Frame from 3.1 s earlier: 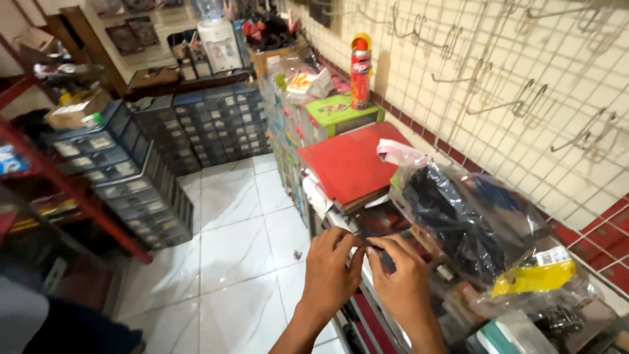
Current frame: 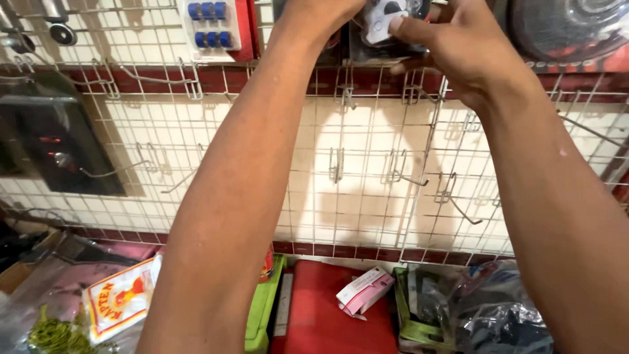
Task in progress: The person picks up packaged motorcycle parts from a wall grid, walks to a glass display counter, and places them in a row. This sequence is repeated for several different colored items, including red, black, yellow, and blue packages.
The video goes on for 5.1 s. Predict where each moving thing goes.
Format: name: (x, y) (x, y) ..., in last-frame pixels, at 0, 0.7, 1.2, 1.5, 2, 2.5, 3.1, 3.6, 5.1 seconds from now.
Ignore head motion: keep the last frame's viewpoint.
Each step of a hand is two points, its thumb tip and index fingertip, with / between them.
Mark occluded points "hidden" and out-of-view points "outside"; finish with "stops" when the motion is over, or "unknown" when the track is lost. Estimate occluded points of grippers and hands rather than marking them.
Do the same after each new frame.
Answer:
black blister pack with silver part: (386, 20) (382, 15) (472, 115) outside outside hidden hidden hidden hidden
right hand: (393, 22)/outside (402, 8)/(409, 9) (481, 137)/(497, 79) outside unknown

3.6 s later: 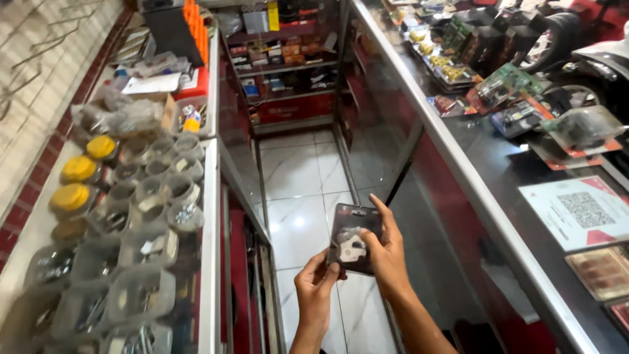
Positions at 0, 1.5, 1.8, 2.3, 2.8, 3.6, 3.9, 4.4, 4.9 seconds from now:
black blister pack with silver part: (355, 239) (338, 82) (328, 53) (322, 26) (330, 5) outside outside outside outside
left hand: (337, 264)/(335, 248) (330, 102)/(333, 105) (322, 73)/(325, 75) (315, 34)/(318, 31) (327, 8)/(330, 8) outside outside stops
right hand: (363, 235)/(367, 204) (342, 67)/(345, 62) (332, 40)/(334, 35) (326, 21)/(329, 16) (335, 1)/outside outside outside outside outside

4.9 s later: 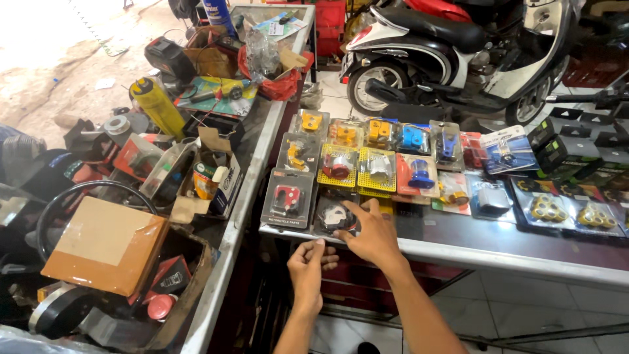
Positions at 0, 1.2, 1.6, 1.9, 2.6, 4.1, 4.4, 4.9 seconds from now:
left hand: (319, 241)/(325, 244) (312, 235)/(320, 240) (308, 233)/(316, 237) (307, 232)/(315, 236) (307, 231)/(314, 236) outside outside outside
right hand: (335, 236)/(345, 202) (334, 232)/(343, 199) (339, 231)/(346, 199) (340, 232)/(346, 201) (339, 230)/(345, 200) outside outside outside

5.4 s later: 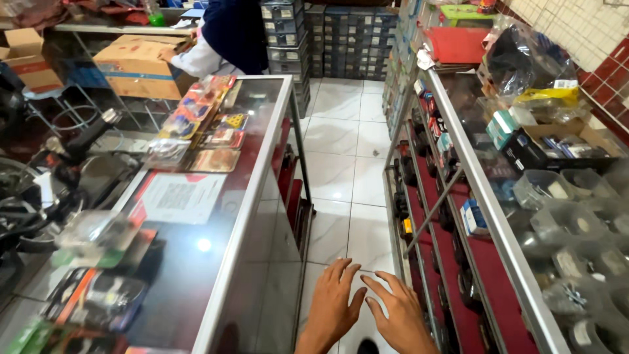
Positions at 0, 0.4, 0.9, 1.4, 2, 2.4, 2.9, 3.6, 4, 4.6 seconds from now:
left hand: (362, 291)/(356, 266) (388, 221)/(383, 200) (417, 170)/(413, 152) (427, 125)/(426, 107) (419, 83)/(418, 68) (420, 68)/(420, 54) (443, 24)/(447, 8) outside outside outside
right hand: (368, 300)/(362, 274) (397, 226)/(393, 207) (423, 174)/(422, 158) (434, 126)/(436, 110) (426, 76)/(428, 63) (426, 59)/(429, 48) (452, 22)/(457, 8) outside outside outside

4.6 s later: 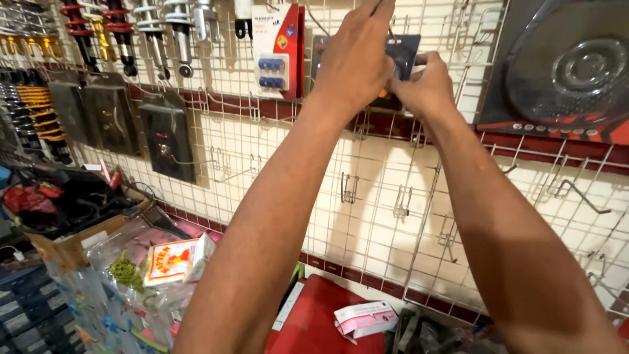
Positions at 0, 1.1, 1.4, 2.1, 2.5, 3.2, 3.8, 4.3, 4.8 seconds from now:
black blister pack with yellow and silver part: (396, 69) (377, 51) (372, 53) (321, 222) outside hidden hidden hidden hidden
right hand: (383, 83)/(412, 66) (390, 46)/(391, 30) (383, 48)/(385, 33) (322, 227)/(314, 186) outside unknown

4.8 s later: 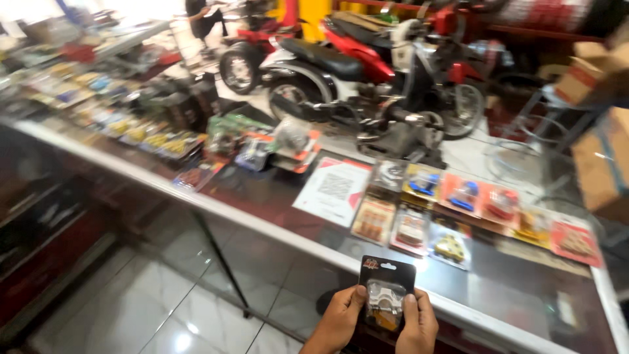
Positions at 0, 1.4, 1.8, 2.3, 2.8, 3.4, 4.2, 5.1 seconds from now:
black blister pack with yellow and silver part: (385, 295) (97, 263) (48, 238) (8, 195) outside outside outside outside
left hand: (361, 288)/(377, 300) (63, 269)/(94, 272) (22, 247)/(56, 249) outside/(17, 207) outside outside outside outside/(1, 95)
right hand: (409, 296)/(399, 287) (119, 251)/(113, 251) (52, 235)/(59, 227) (5, 190)/(18, 178) outside outside outside outside/(17, 79)

